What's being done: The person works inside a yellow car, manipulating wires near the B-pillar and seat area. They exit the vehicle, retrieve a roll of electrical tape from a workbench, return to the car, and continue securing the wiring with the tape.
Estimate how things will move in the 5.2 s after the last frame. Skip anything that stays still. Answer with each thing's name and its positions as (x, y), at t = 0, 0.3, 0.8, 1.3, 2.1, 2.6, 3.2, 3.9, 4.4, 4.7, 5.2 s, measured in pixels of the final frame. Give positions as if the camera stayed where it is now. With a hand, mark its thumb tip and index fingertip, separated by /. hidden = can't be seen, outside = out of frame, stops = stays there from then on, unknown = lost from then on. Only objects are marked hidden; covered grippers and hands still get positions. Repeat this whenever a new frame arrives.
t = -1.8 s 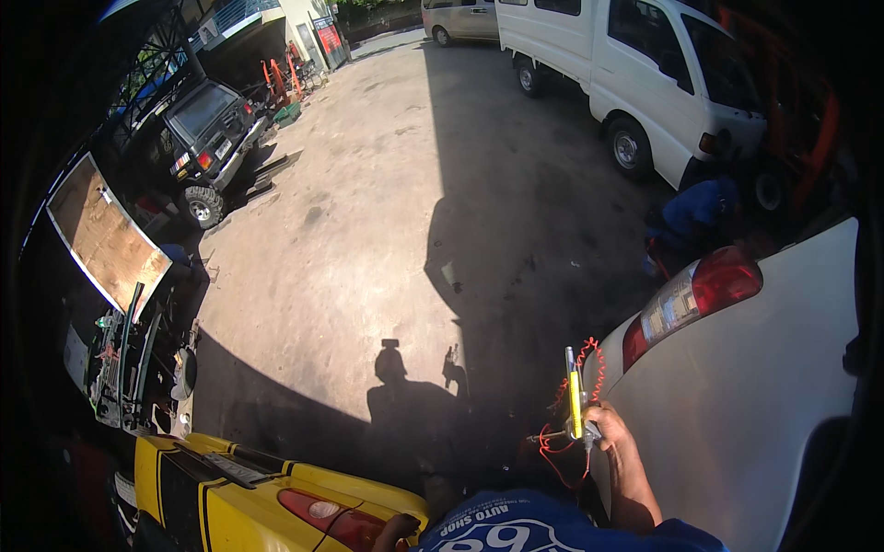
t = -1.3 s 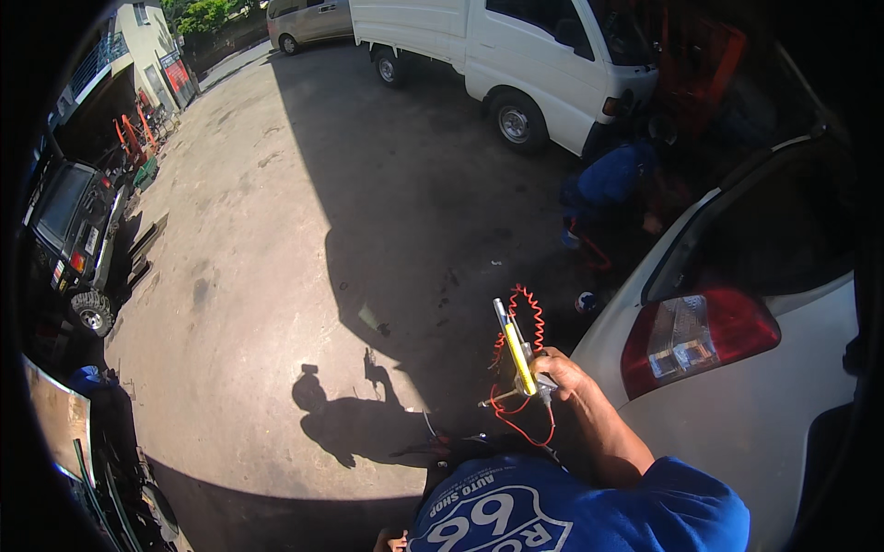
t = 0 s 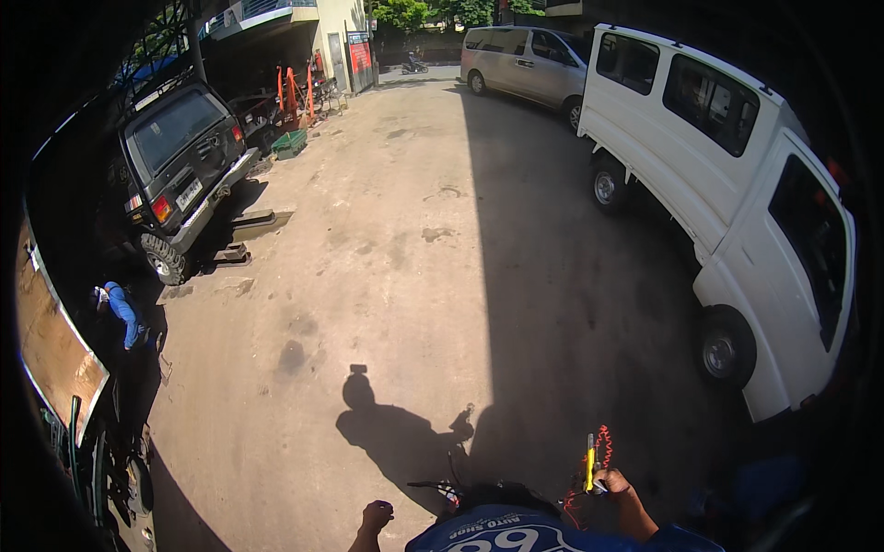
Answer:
yellow utility knife and test light with red coiled cord: (591, 469) (568, 443) (525, 301) (475, 254) (440, 175) (426, 183) (415, 130) (400, 129) (398, 106) stops
left hand: (392, 511)/(391, 511) (373, 390)/(373, 390) (376, 415)/(378, 420) (349, 253)/(349, 257) (351, 232)/(351, 237) (348, 163)/(348, 167) (347, 173)/(347, 174) (346, 135)/(346, 137) (345, 134)/(345, 136) (349, 115)/(349, 117) (350, 116)/(350, 117)
right hand: (592, 479)/(588, 480) (570, 447)/(566, 449) (530, 306)/(528, 312) (477, 255)/(476, 260) (441, 176)/(442, 179) (426, 183)/(426, 186) (415, 130)/(415, 132) (400, 128)/(400, 129) (398, 105)/(399, 107) stops

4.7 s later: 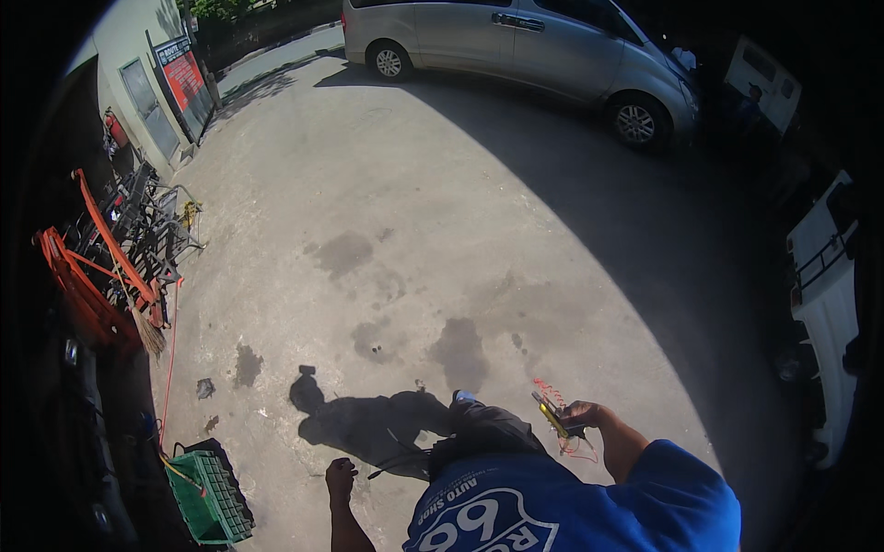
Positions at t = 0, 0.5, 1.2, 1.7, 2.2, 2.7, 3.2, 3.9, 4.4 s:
yellow utility knife and test light with red coiled cord: (554, 417) (474, 326) (361, 247) (306, 179) (272, 159) (253, 153) (231, 131) (211, 137) (177, 141)
left hand: (351, 465)/(350, 461) (331, 436)/(335, 440) (228, 290)/(230, 293) (231, 278)/(233, 280) (200, 216)/(201, 219) (196, 210)/(194, 210) (186, 190)/(187, 193) (177, 188)/(178, 189) (152, 195)/(154, 198)
right hand: (559, 425)/(565, 427) (481, 328)/(487, 334) (365, 247)/(369, 251) (307, 179)/(309, 181) (272, 158)/(275, 161) (251, 152)/(256, 154) (230, 130)/(233, 131) (211, 137)/(212, 138) (177, 139)/(180, 138)

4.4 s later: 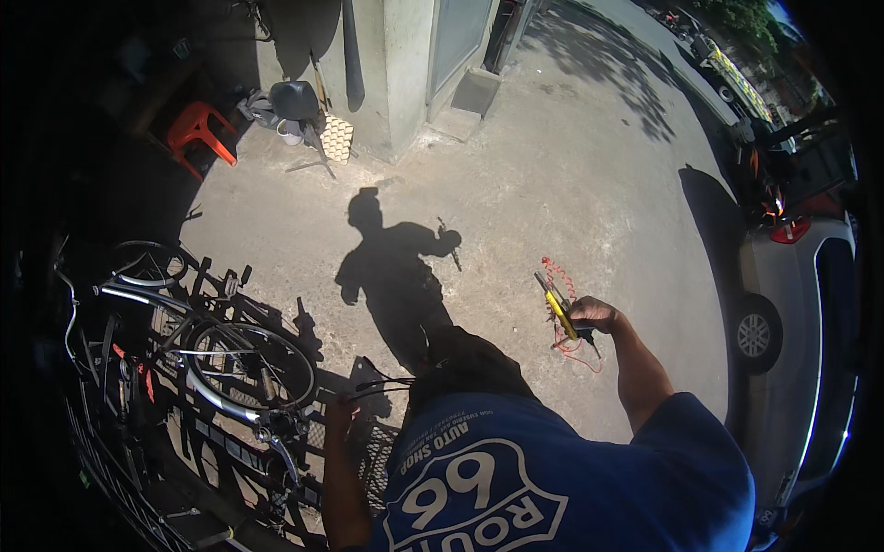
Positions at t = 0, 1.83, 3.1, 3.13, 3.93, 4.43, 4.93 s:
yellow utility knife and test light with red coiled cord: (559, 310) (215, 122) (116, 151) (113, 152) (54, 204) (49, 257) (62, 281)
roll of black electrical tape: hidden hidden hidden hidden (56, 250) (55, 252) (102, 183)
left hand: (351, 399)/(351, 396) (163, 249)/(166, 251) (64, 235)/(58, 242) (63, 235)/(58, 242) (56, 250)/(56, 253) (53, 253)/(56, 253) (101, 183)/(106, 179)
right hand: (568, 322)/(575, 327) (218, 118)/(221, 122) (117, 149)/(117, 150) (113, 149)/(114, 150) (54, 198)/(55, 200) (48, 253)/(50, 254) (63, 273)/(63, 279)

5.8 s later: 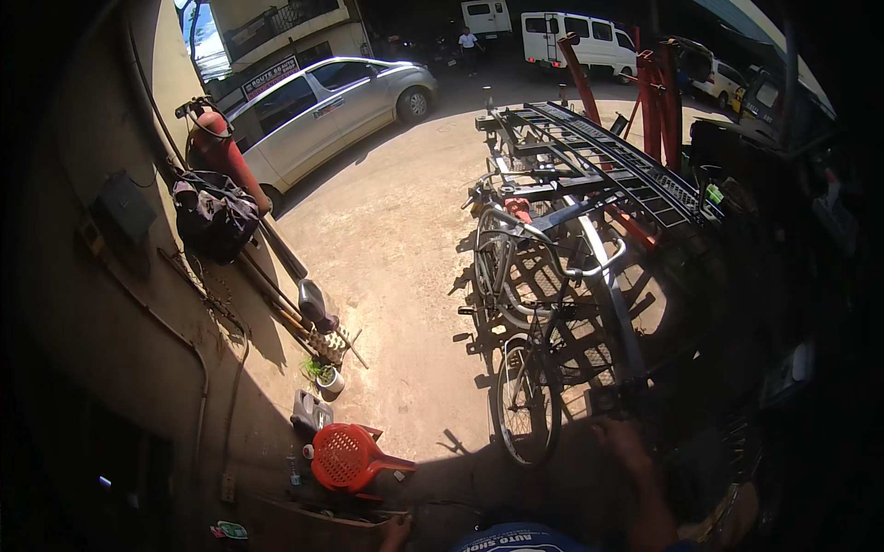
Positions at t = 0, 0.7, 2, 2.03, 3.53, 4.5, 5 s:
roll of black electrical tape: hidden (363, 427) (345, 233) (345, 232) hidden (457, 122) (500, 89)
left hand: (413, 517)/(410, 520) (366, 417)/(363, 417) (345, 231)/(343, 232) (346, 227)/(344, 228) (404, 166)/(399, 170) (460, 121)/(458, 122) (500, 87)/(501, 89)
right hand: (594, 430)/(597, 427) (507, 419)/(514, 417) (446, 266)/(450, 273) (447, 263)/(450, 269) (474, 133)/(476, 137) (508, 126)/(508, 130) (526, 106)/(527, 109)

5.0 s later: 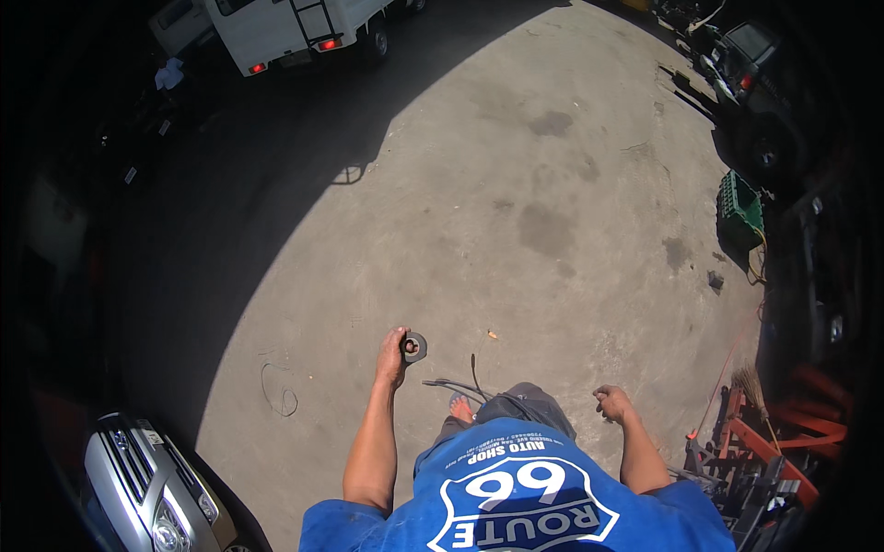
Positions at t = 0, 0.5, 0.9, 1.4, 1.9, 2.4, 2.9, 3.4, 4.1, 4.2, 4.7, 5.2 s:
roll of black electrical tape: (413, 346) (459, 167) (487, 86) (506, 34) (496, 5) outside outside outside outside outside outside outside
left hand: (401, 333)/(408, 336) (450, 155)/(458, 157) (478, 86)/(486, 89) (500, 30)/(506, 38) (491, 3)/(495, 8) outside outside outside outside outside outside outside
right hand: (597, 398)/(594, 397) (580, 324)/(579, 329) (499, 79)/(499, 81) (513, 33)/(514, 33) (502, 3)/(502, 3) outside outside outside outside outside outside outside

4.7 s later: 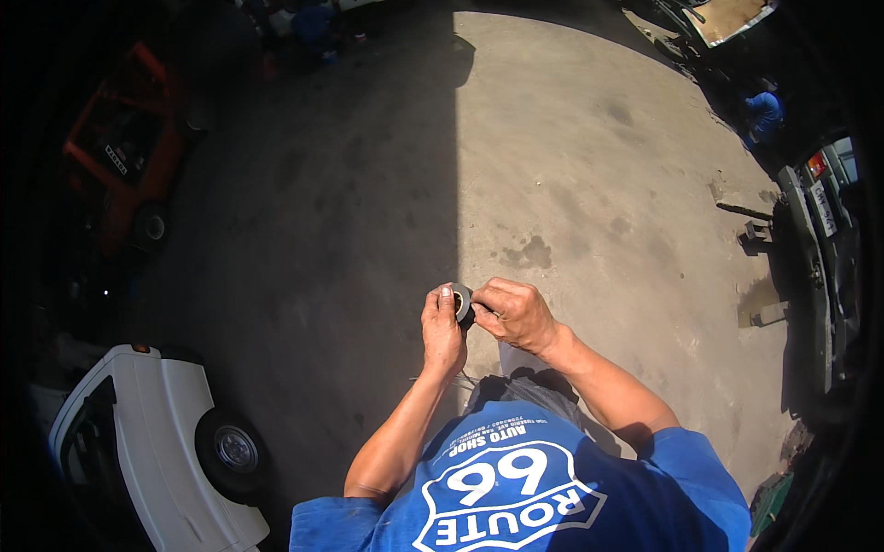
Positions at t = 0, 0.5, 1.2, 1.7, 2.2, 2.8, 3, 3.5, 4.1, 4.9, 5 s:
roll of black electrical tape: (459, 304) (418, 141) (434, 36) (423, 7) outside outside outside outside outside stops
left hand: (443, 290)/(457, 287) (408, 145)/(420, 147) (428, 39)/(436, 42) (420, 11)/(425, 12) outside outside outside outside outside outside outside
right hand: (480, 309)/(480, 301) (434, 127)/(430, 122) (440, 32)/(441, 30) outside outside outside outside outside outside stops

